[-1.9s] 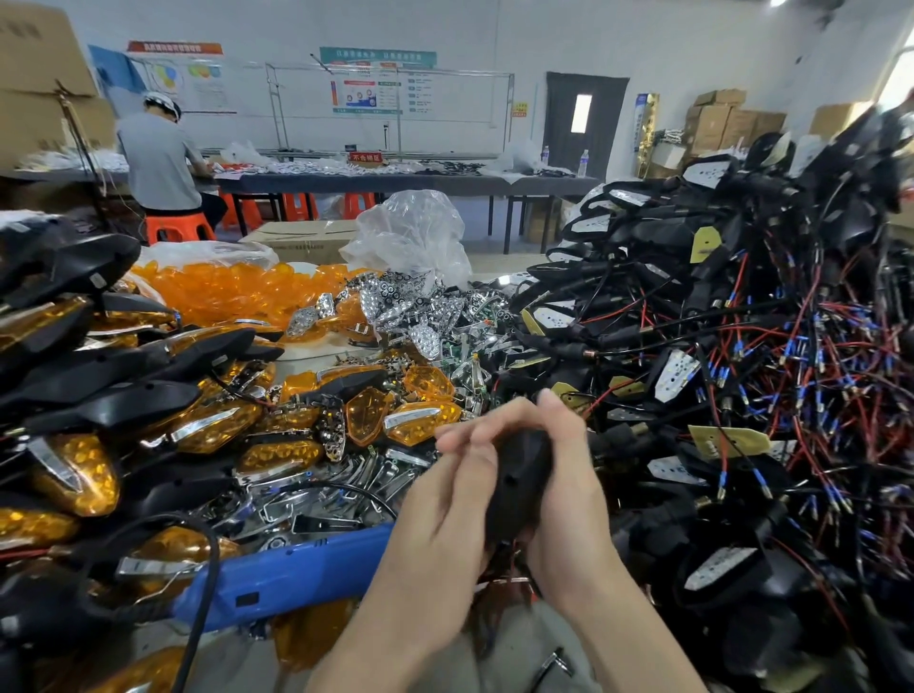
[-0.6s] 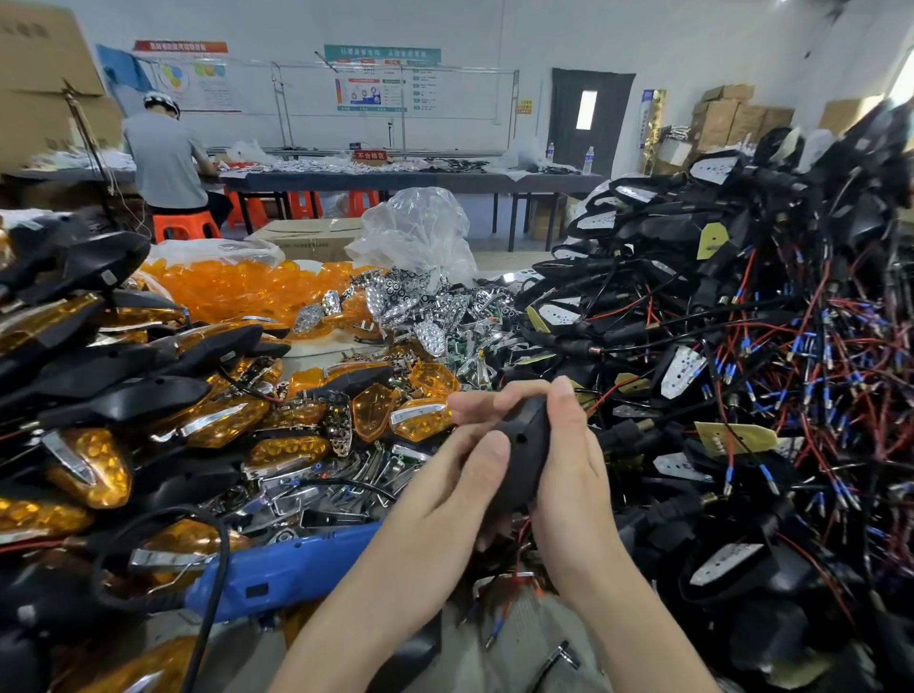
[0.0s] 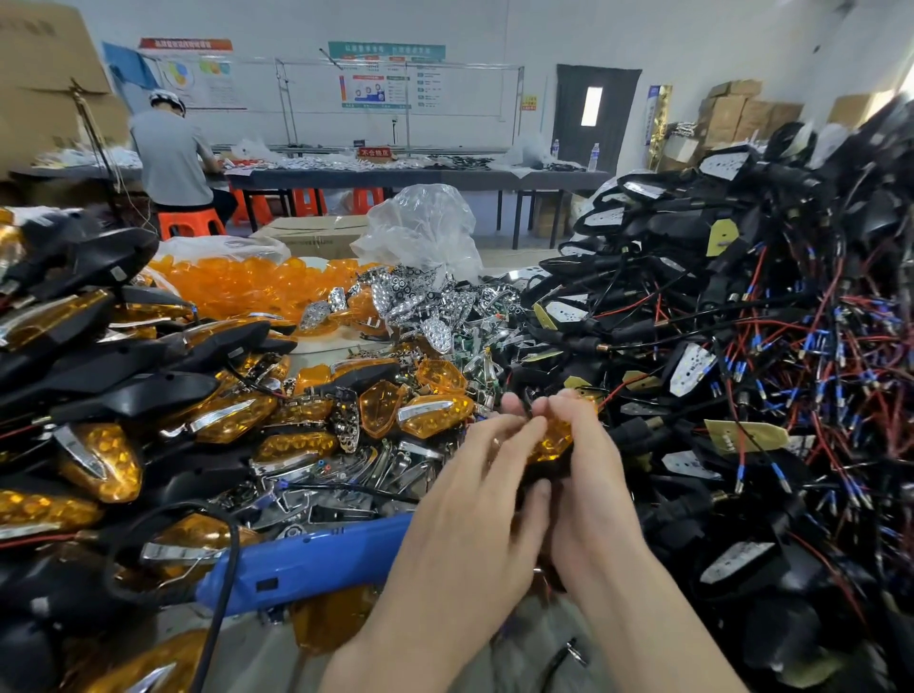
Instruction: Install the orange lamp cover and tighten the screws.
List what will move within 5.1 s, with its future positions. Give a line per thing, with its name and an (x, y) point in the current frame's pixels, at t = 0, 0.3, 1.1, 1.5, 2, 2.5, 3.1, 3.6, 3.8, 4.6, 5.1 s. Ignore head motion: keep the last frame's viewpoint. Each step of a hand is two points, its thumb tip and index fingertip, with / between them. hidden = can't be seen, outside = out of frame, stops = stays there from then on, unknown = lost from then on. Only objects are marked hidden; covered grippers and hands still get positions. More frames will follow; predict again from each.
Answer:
black turn signal with orange lens: (548, 446) (592, 463) (600, 456) (587, 461) (556, 456) (557, 457) (556, 458) (523, 453) (519, 454) (528, 457) (528, 457)
chrome trim strip: hidden hidden hidden hidden hidden (408, 481) (436, 430) (480, 443) (485, 436) (498, 445) (498, 445)
left hand: (550, 484)/(554, 417) (436, 430)/(452, 414) (404, 409)/(384, 448) (420, 542)/(380, 564) (382, 421)/(385, 428) (409, 460)/(402, 461) (427, 441)/(426, 435) (489, 451)/(476, 446) (484, 444)/(486, 441) (502, 460)/(503, 447) (501, 458)/(502, 453)
right hand: (534, 397)/(533, 408) (589, 413)/(599, 411) (603, 400)/(615, 407) (588, 407)/(604, 412) (557, 391)/(562, 406) (555, 393)/(562, 407) (550, 394)/(556, 409) (494, 414)/(506, 410) (488, 419)/(501, 409) (541, 382)/(517, 420) (541, 385)/(511, 417)

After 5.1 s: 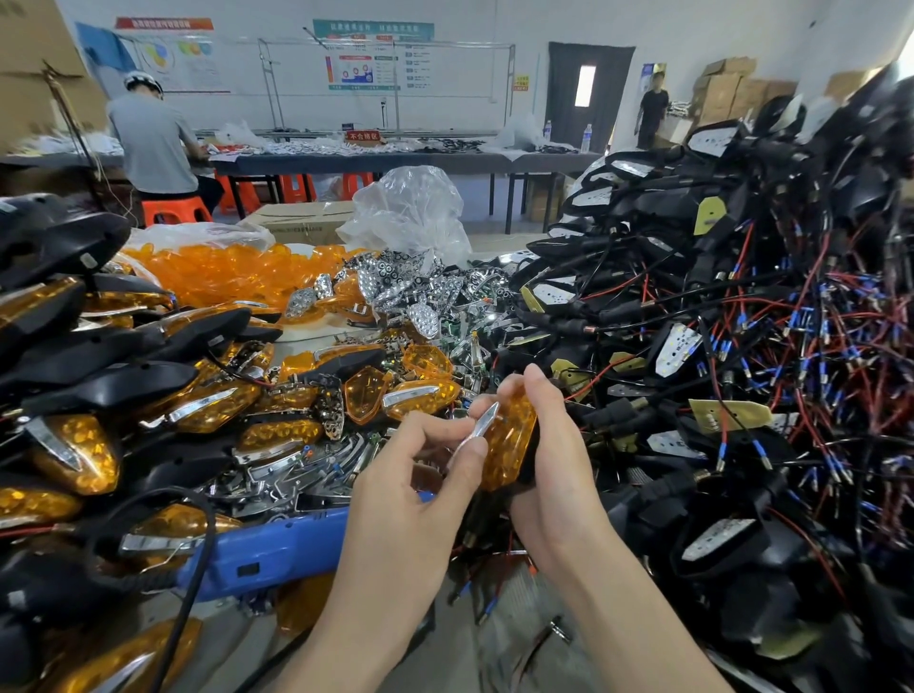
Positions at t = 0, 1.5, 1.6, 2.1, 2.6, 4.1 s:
chrome trim strip: (478, 429) (488, 438) (493, 437) (498, 440) (499, 444) (529, 472)
left hand: (481, 442)/(483, 436) (516, 497)/(499, 415) (518, 496)/(504, 415) (522, 498)/(492, 444) (519, 499)/(491, 469) (544, 487)/(523, 402)
right hand: (523, 368)/(493, 401) (519, 370)/(503, 397) (522, 372)/(510, 397) (527, 379)/(518, 402) (526, 383)/(518, 405) (548, 365)/(528, 409)

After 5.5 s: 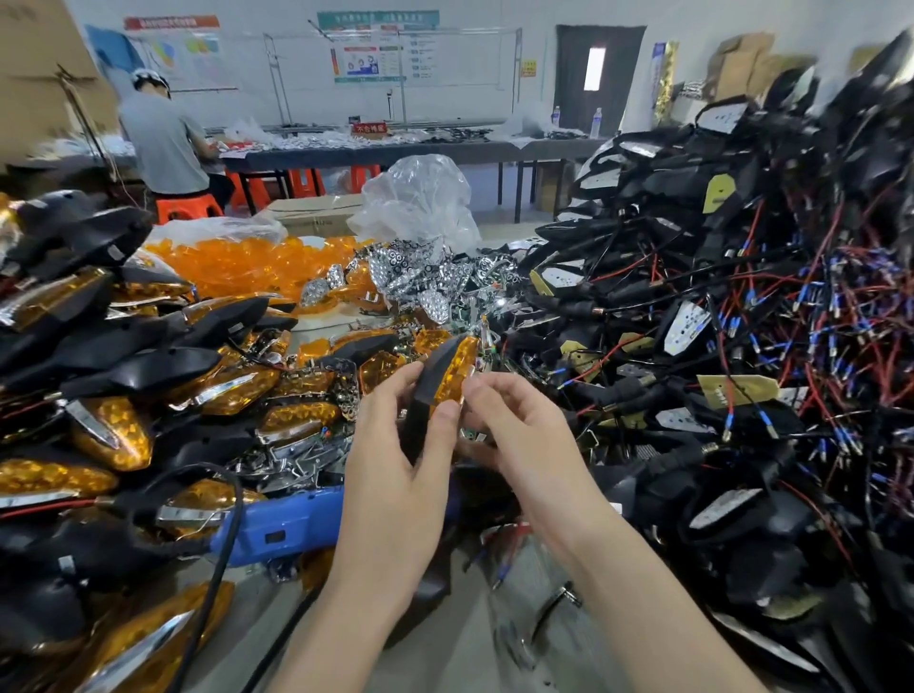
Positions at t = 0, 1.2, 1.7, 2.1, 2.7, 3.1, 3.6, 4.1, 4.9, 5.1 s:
black turn signal with orange lens: (440, 393) (496, 401) (547, 428) (546, 434) (541, 430) (539, 432) (537, 431) (537, 430) (530, 436) (526, 440)
chrome trim strip: (468, 383) (520, 407) hidden hidden hidden hidden hidden hidden hidden hidden
left hand: (451, 402)/(431, 358) (504, 426)/(489, 382) (380, 425)/(395, 418) (403, 466)/(413, 466) (411, 448)/(409, 450) (341, 428)/(361, 426) (396, 464)/(401, 471) (399, 448)/(392, 450) (424, 486)/(412, 481) (406, 484)/(410, 463)
right hand: (465, 381)/(458, 388) (528, 354)/(473, 360) (551, 354)/(551, 381) (534, 370)/(545, 395) (532, 368)/(542, 394) (530, 367)/(541, 393) (527, 367)/(538, 393) (526, 368)/(537, 393) (518, 371)/(526, 395) (512, 376)/(521, 398)

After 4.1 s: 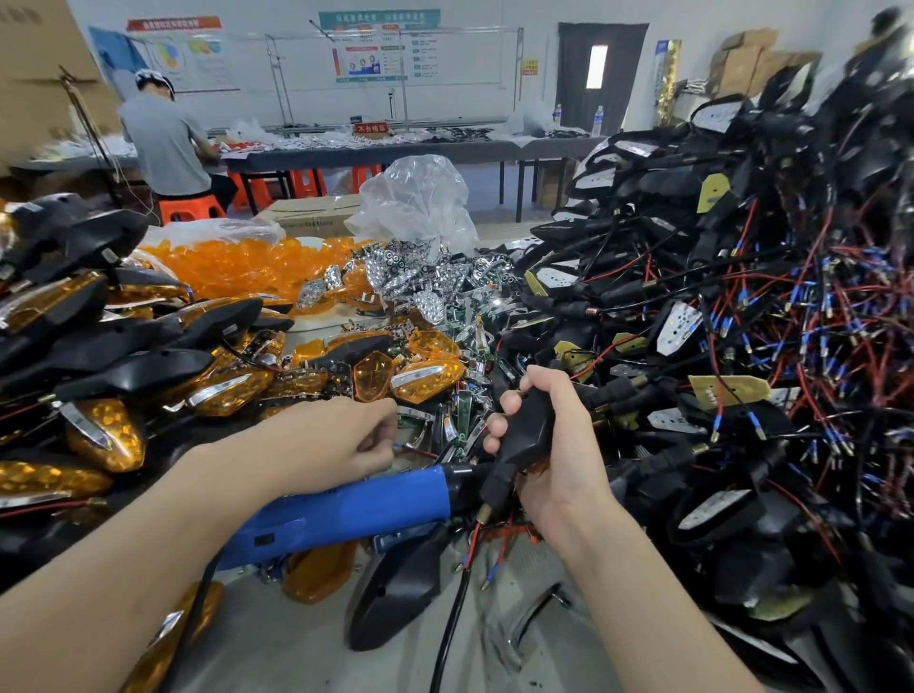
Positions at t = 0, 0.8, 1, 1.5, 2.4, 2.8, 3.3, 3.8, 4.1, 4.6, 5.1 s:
black turn signal with orange lens: (527, 432) (520, 437) (516, 441) (509, 446) (498, 447) (510, 436) (507, 438) (519, 431) (515, 436) (483, 486) (532, 435)
blue electric screwdriver: (344, 513) (344, 513) (344, 513) (344, 513) (344, 513) (344, 513) (344, 513) (344, 513) (344, 513) (347, 498) (269, 399)
small screw: hidden hidden hidden hidden hidden (407, 381) (495, 384) hidden hidden hidden hidden
left hand: (391, 449)/(385, 451) (416, 487)/(403, 482) (398, 485)/(403, 464) (370, 481)/(388, 469) (400, 460)/(399, 468) (410, 387)/(406, 389) (483, 394)/(508, 370) (479, 413)/(500, 334) (353, 496)/(378, 473) (358, 485)/(373, 505) (282, 351)/(306, 363)
right hand: (516, 369)/(527, 394) (508, 372)/(515, 397) (503, 377)/(511, 400) (493, 381)/(500, 406) (480, 393)/(483, 413) (499, 374)/(501, 401) (499, 379)/(491, 402) (512, 373)/(489, 386) (508, 375)/(504, 391) (444, 420)/(439, 451) (513, 367)/(513, 396)

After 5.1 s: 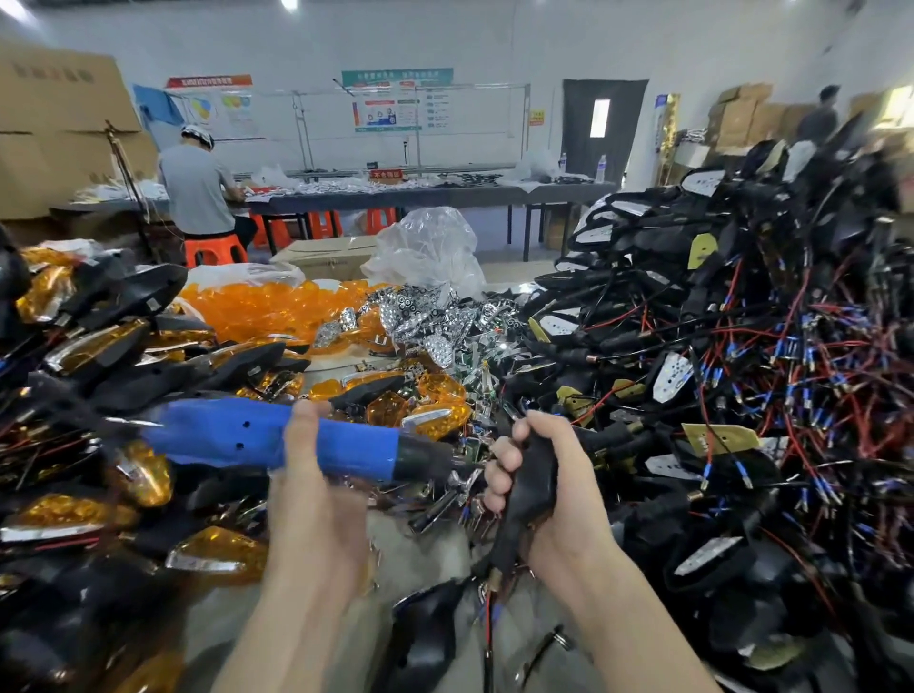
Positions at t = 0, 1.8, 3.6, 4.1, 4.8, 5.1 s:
black turn signal with orange lens: (531, 479) (483, 483) (472, 480) (446, 384) (277, 176) outside
blue electric screwdriver: (293, 440) (315, 369) (309, 419) (325, 463) (362, 488) (362, 488)
left hand: (307, 397)/(326, 407) (338, 334)/(322, 335) (311, 382)/(309, 394) (301, 420)/(310, 446) (76, 230)/(140, 240) outside
right hand: (514, 414)/(514, 441) (481, 421)/(472, 444) (461, 427)/(460, 453) (373, 349)/(379, 384) (262, 46)/(198, 76) (196, 126)/(197, 147)

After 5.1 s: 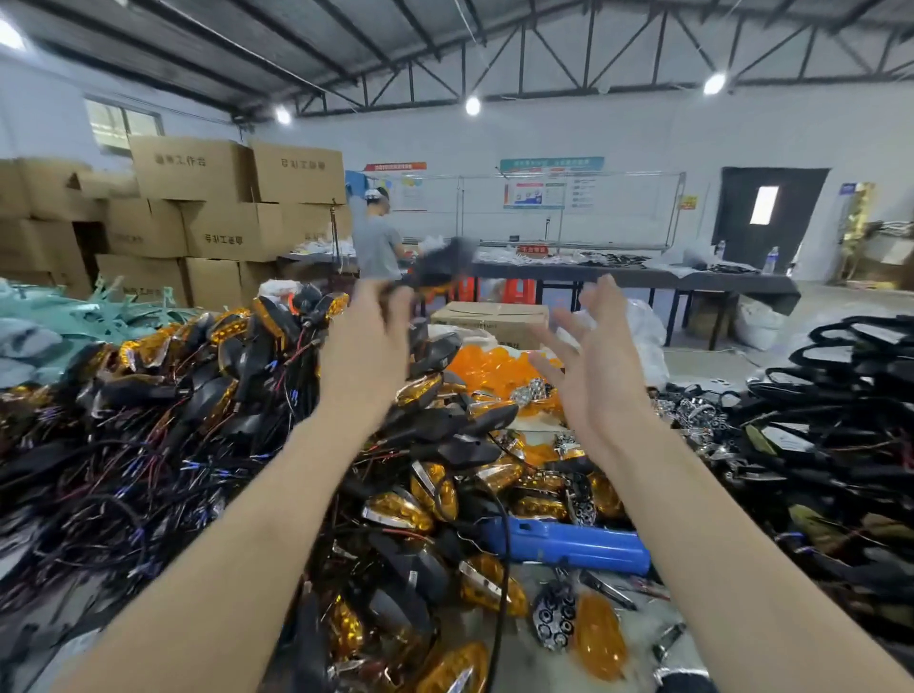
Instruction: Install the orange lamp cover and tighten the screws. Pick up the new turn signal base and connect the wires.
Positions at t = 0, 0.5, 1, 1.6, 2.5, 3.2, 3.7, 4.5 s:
black turn signal with orange lens: (437, 267) (348, 298) (394, 350) (394, 350) (394, 350) hidden hidden hidden
chrome perforated reflector: (650, 438) (650, 438) (650, 438) (650, 438) (650, 438) (648, 435) (756, 406) (670, 397)
left hand: (404, 284)/(398, 283) (340, 321)/(323, 307) (575, 441)/(578, 426) (638, 503)/(615, 489) (620, 493)/(614, 479) (653, 429)/(628, 445) (764, 411)/(749, 429) (675, 402)/(691, 407)
right hand: (598, 278)/(569, 282) (572, 349)/(553, 348) (700, 473)/(685, 463) (691, 496)/(680, 477) (701, 485)/(694, 464) (751, 482)/(742, 464) (808, 467)/(803, 450) (805, 427)/(782, 418)

